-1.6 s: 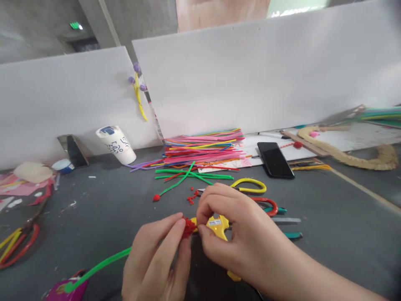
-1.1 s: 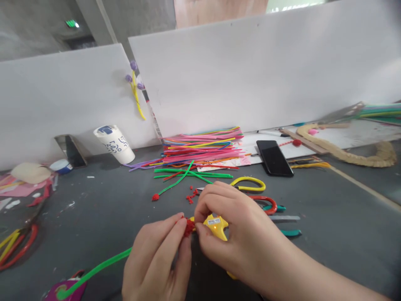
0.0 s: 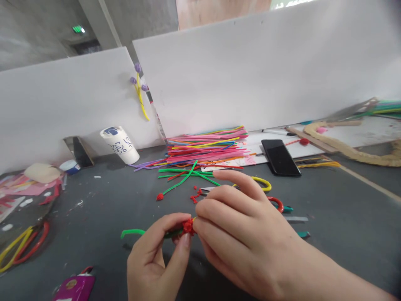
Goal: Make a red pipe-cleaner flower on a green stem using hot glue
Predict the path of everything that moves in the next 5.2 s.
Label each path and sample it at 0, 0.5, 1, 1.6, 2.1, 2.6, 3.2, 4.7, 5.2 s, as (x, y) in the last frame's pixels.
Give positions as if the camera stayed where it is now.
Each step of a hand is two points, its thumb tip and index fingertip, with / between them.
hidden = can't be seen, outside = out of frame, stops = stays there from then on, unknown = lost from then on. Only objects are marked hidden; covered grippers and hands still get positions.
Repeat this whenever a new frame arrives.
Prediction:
right hand: (203, 226)/(200, 240) (202, 226)/(200, 239) (201, 223)/(199, 235) (201, 218)/(199, 232) (199, 220)/(199, 234) stops

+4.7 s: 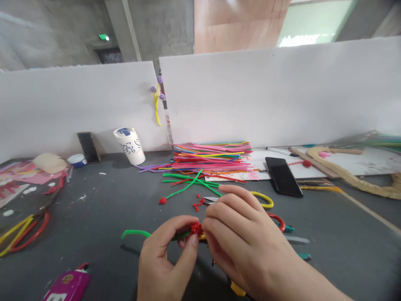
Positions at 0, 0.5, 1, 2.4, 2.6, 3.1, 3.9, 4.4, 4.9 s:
spiky red pipe-cleaner flower on green stem: (195, 228) (195, 228) (196, 228) (195, 228) (195, 228) (193, 227) (135, 196) (131, 197) (148, 201)
small red pipe-cleaner bud on green stem: (163, 201) (163, 201) (163, 201) (163, 201) (163, 201) (163, 201) (161, 200) (173, 174) (189, 188)
left hand: (192, 234)/(197, 224) (191, 233)/(197, 224) (191, 234)/(197, 224) (192, 233)/(198, 225) (190, 233)/(197, 223) (191, 229)/(193, 220) (134, 197)/(131, 192) (129, 195)/(129, 192) (146, 202)/(143, 196)
right hand: (208, 225)/(206, 239) (209, 225)/(206, 240) (209, 226)/(206, 242) (208, 227)/(206, 241) (210, 226)/(206, 237) (208, 225)/(200, 237) (171, 205)/(171, 199) (164, 179)/(165, 172) (183, 183)/(187, 189)

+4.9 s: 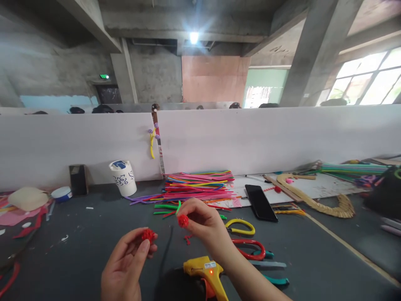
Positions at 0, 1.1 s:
spiky red pipe-cleaner flower on green stem: (147, 236) (175, 246)
left hand: (146, 236)/(142, 231) (173, 246)/(172, 234)
right hand: (178, 217)/(181, 222) (187, 252)/(182, 256)

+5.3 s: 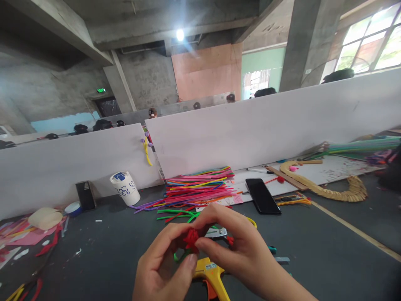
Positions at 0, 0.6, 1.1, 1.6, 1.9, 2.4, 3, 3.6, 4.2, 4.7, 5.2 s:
spiky red pipe-cleaner flower on green stem: (191, 239) (190, 228) (196, 242) (189, 240) (178, 229) (170, 258) (172, 264) (173, 269) (182, 296) (174, 293) (166, 296)
teal-handled pliers: (273, 251) (273, 251) (273, 251) (273, 251) (273, 251) (273, 251) (273, 251) (243, 290) (238, 287) outside hidden
yellow hot glue gun: (210, 272) (210, 272) (210, 272) (210, 272) (210, 272) (210, 272) (208, 282) outside stops
left hand: (199, 248)/(193, 230) (193, 230)/(189, 229) (194, 253)/(198, 238) (192, 242)/(193, 241) (181, 232)/(180, 233) (172, 257)/(175, 262) (175, 264)/(176, 269) (175, 268)/(177, 273) outside/(185, 299) (176, 297)/(178, 292) (162, 299)/(172, 294)
right hand: (196, 240)/(195, 238) (199, 232)/(192, 228) (200, 249)/(196, 241) (212, 214)/(204, 218) (211, 205)/(201, 202) (228, 244)/(226, 232) (226, 267)/(225, 270) (272, 267)/(255, 255) (268, 270)/(240, 252) (233, 260)/(225, 256) (230, 270)/(219, 276)

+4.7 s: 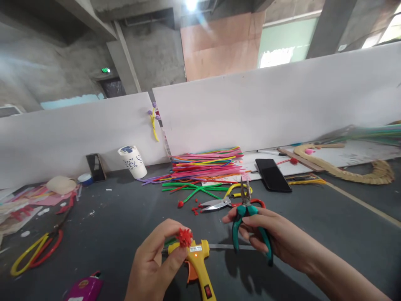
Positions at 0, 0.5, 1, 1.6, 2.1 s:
spiky red pipe-cleaner flower on green stem: (184, 237) (177, 237) (154, 219) (162, 222) (197, 236)
left hand: (186, 240)/(187, 238) (174, 237)/(182, 237) (165, 224)/(171, 212) (164, 226)/(171, 226) (201, 241)/(209, 250)
right hand: (242, 220)/(233, 218) (238, 229)/(226, 233) (238, 231)/(229, 222) (244, 256)/(220, 230) (216, 274)/(197, 238)

